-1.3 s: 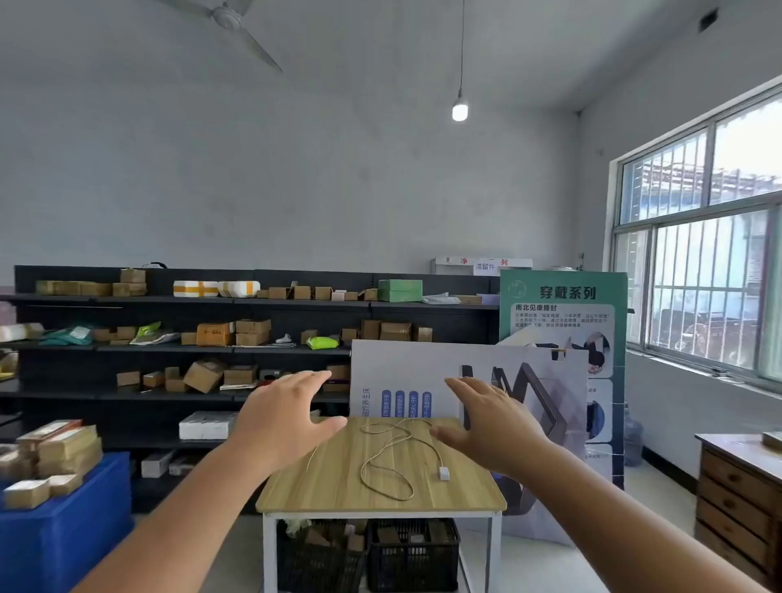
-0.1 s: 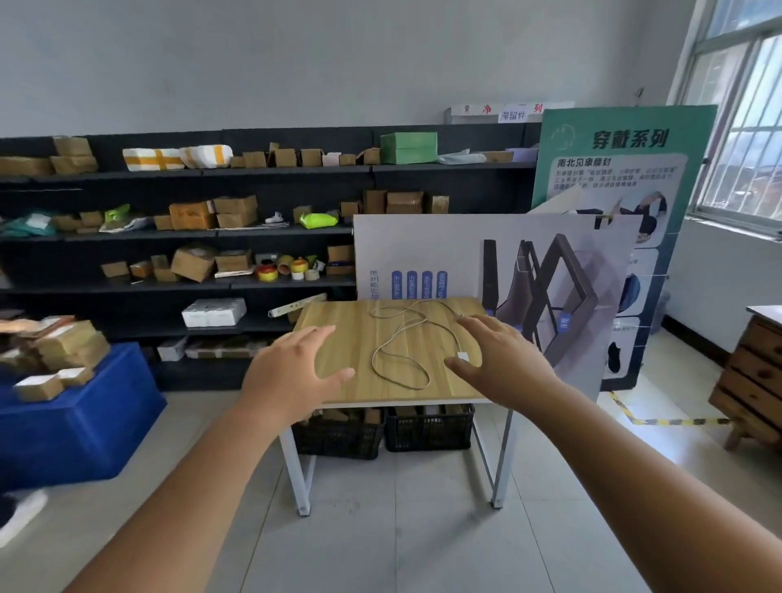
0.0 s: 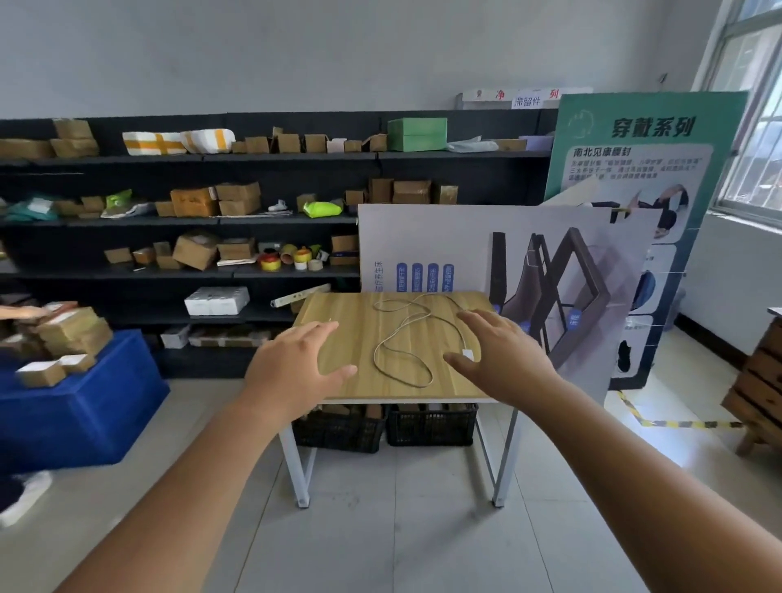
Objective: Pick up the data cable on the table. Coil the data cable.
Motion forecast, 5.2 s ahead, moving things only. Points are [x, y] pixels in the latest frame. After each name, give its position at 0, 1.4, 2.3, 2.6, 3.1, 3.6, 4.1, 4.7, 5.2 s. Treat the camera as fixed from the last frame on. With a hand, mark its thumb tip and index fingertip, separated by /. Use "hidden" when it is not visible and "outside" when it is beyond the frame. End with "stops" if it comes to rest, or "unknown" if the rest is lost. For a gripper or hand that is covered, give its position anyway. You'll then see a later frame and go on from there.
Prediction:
grey data cable with white plug ends: [402, 328] [402, 328] [400, 336] [399, 349] [414, 326] [423, 267] [406, 240] [417, 263] [419, 261]
left hand: [356, 360]/[335, 315] [380, 259]/[370, 247] [393, 279]/[386, 275] [392, 294]/[386, 291] [403, 290]/[400, 283] [433, 256]/[432, 248] [408, 234]/[406, 240] [410, 217]/[407, 216] [397, 210]/[397, 213]
right hand: [442, 350]/[457, 306] [414, 258]/[419, 248] [457, 298]/[461, 297] [465, 311]/[467, 312] [453, 297]/[456, 297] [434, 198]/[434, 197] [469, 164]/[472, 168] [408, 215]/[404, 221] [412, 208]/[409, 213]

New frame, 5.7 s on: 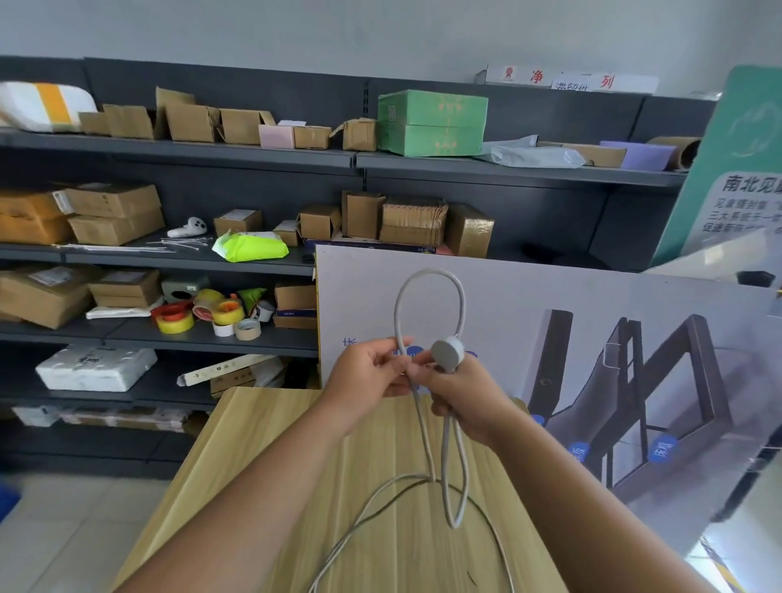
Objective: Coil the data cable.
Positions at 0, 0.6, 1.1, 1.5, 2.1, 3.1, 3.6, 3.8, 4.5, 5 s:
grey data cable with white plug ends: [437, 422] [447, 397] [485, 425] [453, 424] [467, 430] [445, 399] [472, 377] [489, 400] [446, 402] [475, 403]
left hand: [406, 356]/[413, 337] [404, 422]/[408, 459] [376, 416]/[383, 394] [421, 431]/[455, 397] [391, 414]/[377, 368] [413, 332]/[418, 339] [402, 457]/[408, 458] [346, 408]/[356, 416] [427, 385]/[428, 356] [387, 400]/[385, 382]
right hand: [407, 370]/[410, 373] [441, 313]/[434, 336] [461, 350]/[445, 351] [439, 348]/[414, 363] [433, 345]/[438, 365] [413, 361]/[417, 379] [462, 315]/[462, 342] [477, 338]/[467, 358] [426, 360]/[419, 375] [449, 351]/[471, 368]

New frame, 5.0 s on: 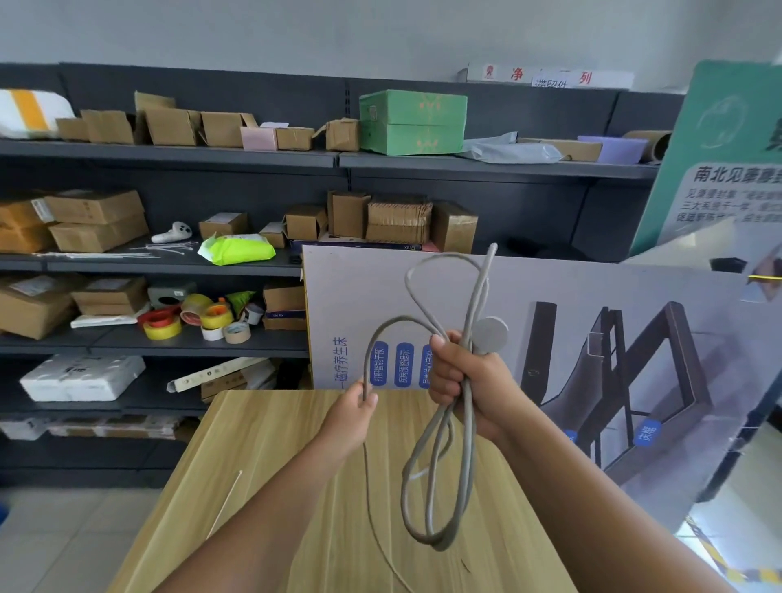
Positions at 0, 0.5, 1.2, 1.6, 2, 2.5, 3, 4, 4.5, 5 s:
grey data cable with white plug ends: [458, 391] [439, 382] [462, 351] [475, 335] [456, 388] [445, 386] [468, 373] [457, 365] [464, 374] [471, 371]
left hand: [375, 393]/[373, 376] [405, 330]/[413, 322] [402, 457]/[389, 492] [403, 484]/[411, 480] [380, 388]/[368, 337] [434, 410]/[447, 389] [412, 465]/[433, 473] [431, 457]/[426, 471] [419, 436]/[409, 466] [448, 434]/[419, 376]
right hand: [429, 341]/[450, 356] [407, 367]/[411, 369] [444, 321]/[450, 329] [450, 300]/[464, 311] [433, 377]/[444, 377] [433, 354]/[437, 356] [459, 336]/[472, 314] [437, 349]/[447, 317] [453, 344]/[449, 336] [463, 332]/[460, 325]

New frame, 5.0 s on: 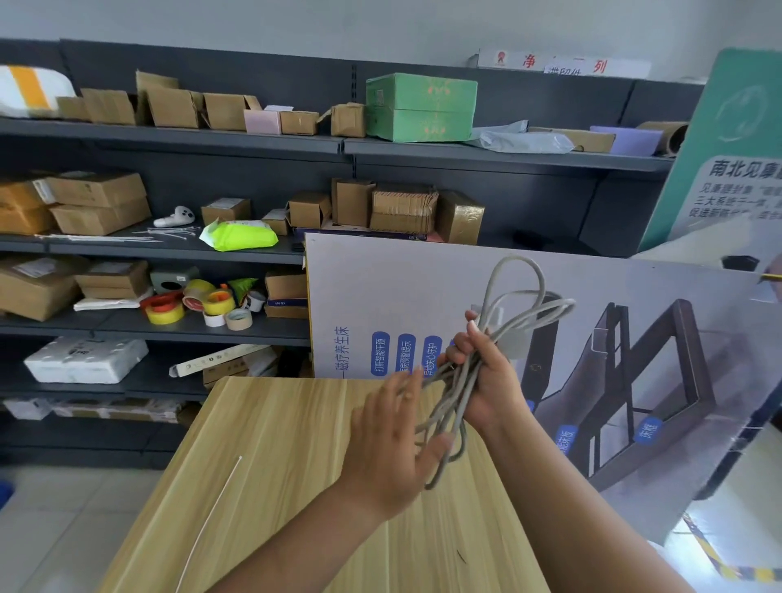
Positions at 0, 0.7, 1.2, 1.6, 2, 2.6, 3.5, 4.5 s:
grey data cable with white plug ends: [474, 364] [422, 412] [377, 467] [333, 511] [253, 528] [110, 523] [183, 460] [381, 431]
white zip tie: [204, 522] [204, 522] [204, 522] [204, 522] [204, 522] [201, 525] [274, 501] [378, 402]
left hand: [448, 428]/[420, 368] [380, 424]/[387, 421] [388, 491]/[406, 467] [369, 508]/[361, 513] [268, 518]/[268, 525] [129, 504]/[117, 519] [204, 447]/[197, 456] [417, 449]/[414, 441]
right hand: [466, 325]/[464, 318] [438, 372]/[439, 395] [357, 437]/[356, 442] [320, 495]/[319, 492] [229, 505]/[233, 528] [236, 458]/[234, 464] [241, 455]/[234, 446] [404, 427]/[387, 413]

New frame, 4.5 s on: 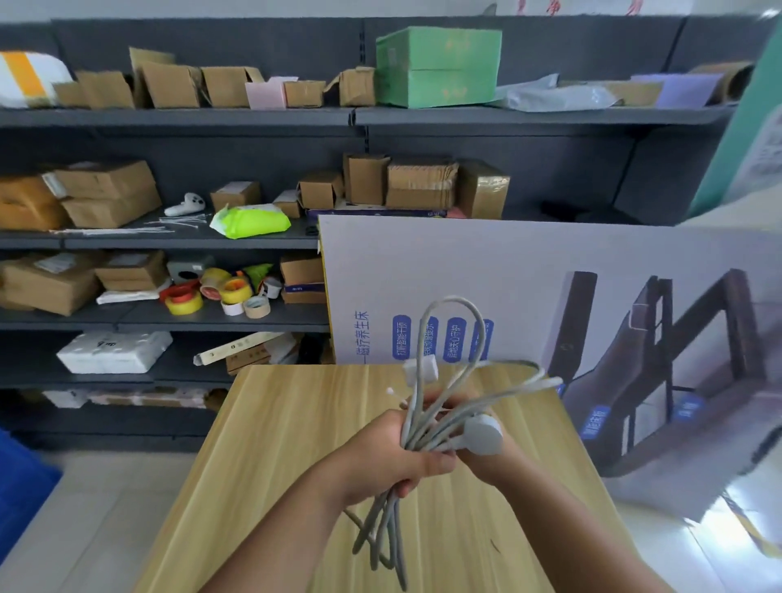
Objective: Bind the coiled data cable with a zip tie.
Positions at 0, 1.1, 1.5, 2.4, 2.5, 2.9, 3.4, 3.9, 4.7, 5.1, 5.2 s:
grey data cable with white plug ends: [413, 440] [391, 411] [396, 403] [377, 418] [379, 421] [378, 414] [390, 410] [387, 412] [385, 418] [383, 413] [383, 412]
white zip tie: [406, 402] [439, 420] [468, 422] [417, 398] [418, 399] [429, 394] [439, 397] [435, 401] [436, 401] [429, 392] [431, 390]
left hand: [454, 460]/[451, 452] [429, 412]/[425, 423] [411, 446]/[420, 433] [421, 431]/[410, 421] [420, 431]/[408, 419] [423, 422]/[409, 411] [434, 414]/[425, 405] [431, 414]/[422, 406] [437, 415]/[424, 410] [423, 407]/[418, 411] [427, 408]/[419, 409]
right hand: [436, 428]/[417, 415] [454, 425]/[467, 411] [350, 433]/[358, 436] [485, 402]/[456, 404] [494, 385]/[465, 373] [515, 375]/[491, 363] [458, 416]/[467, 408] [458, 426]/[444, 412] [449, 419]/[442, 387] [425, 433]/[439, 413] [437, 426]/[443, 418]

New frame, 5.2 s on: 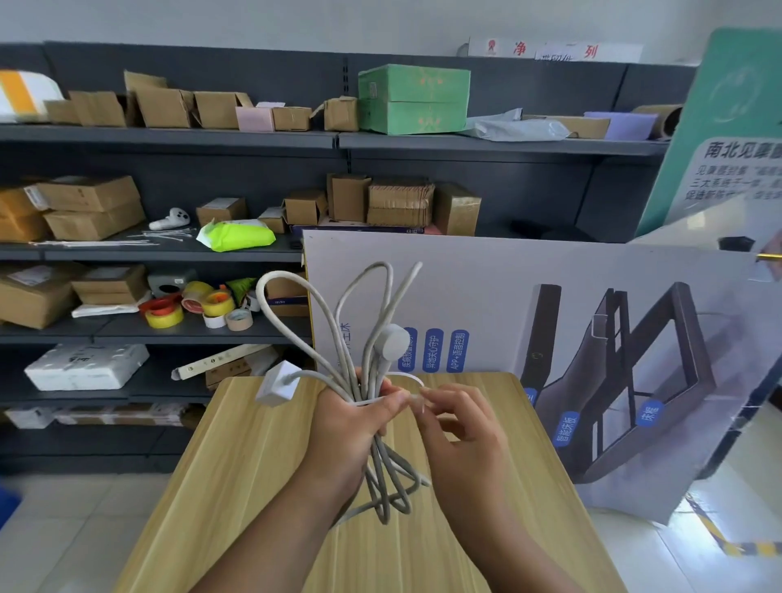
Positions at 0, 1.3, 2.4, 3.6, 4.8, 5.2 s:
grey data cable with white plug ends: [364, 396] [371, 396] [374, 396] [356, 390] [355, 383] [385, 411]
white zip tie: [407, 378] [427, 392] [448, 386] [443, 380] [415, 318] [412, 382]
left hand: [404, 391]/[396, 393] [417, 390]/[403, 380] [417, 389]/[394, 342] [381, 386]/[375, 354] [363, 361]/[362, 352] [294, 368]/[338, 352]
right hand: [412, 406]/[417, 399] [419, 389]/[416, 394] [428, 382]/[416, 386] [438, 372]/[435, 379] [402, 454]/[365, 452] [479, 460]/[459, 431]

